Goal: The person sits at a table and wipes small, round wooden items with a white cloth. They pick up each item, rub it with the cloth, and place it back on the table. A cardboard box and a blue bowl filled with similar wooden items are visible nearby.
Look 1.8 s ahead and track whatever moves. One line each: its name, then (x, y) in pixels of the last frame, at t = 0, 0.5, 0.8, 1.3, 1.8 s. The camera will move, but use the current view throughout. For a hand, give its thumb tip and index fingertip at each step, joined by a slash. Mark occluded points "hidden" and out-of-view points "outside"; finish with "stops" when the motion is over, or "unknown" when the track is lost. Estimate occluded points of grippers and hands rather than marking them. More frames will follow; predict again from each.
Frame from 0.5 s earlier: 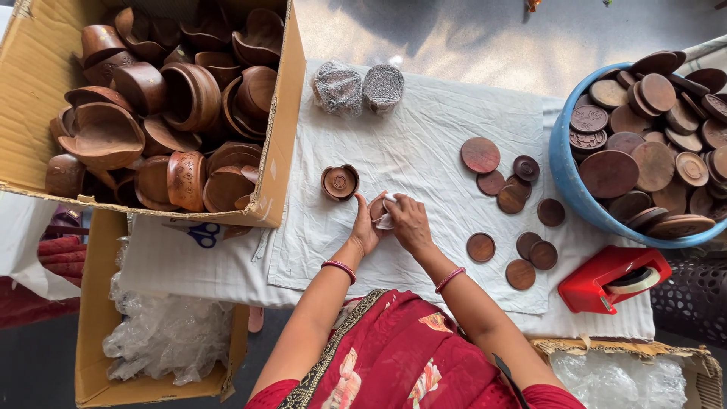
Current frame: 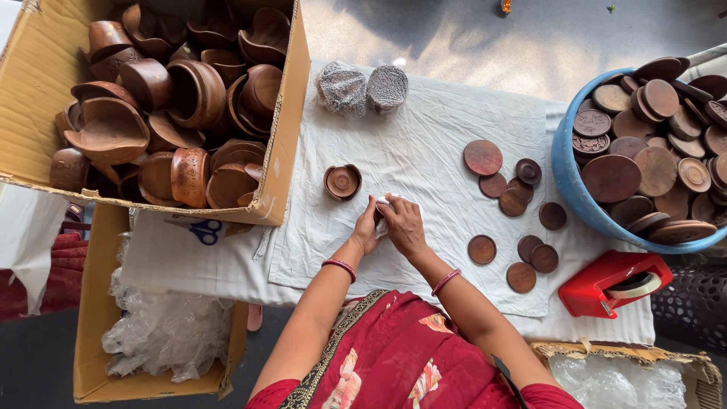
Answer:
small white wiping cloth: (383, 220) (393, 221) (399, 222) (392, 221) (404, 214)
right hand: (387, 217)/(381, 203) (390, 212)/(383, 204) (394, 240)/(388, 232) (386, 237)/(379, 227) (380, 229)/(377, 222)

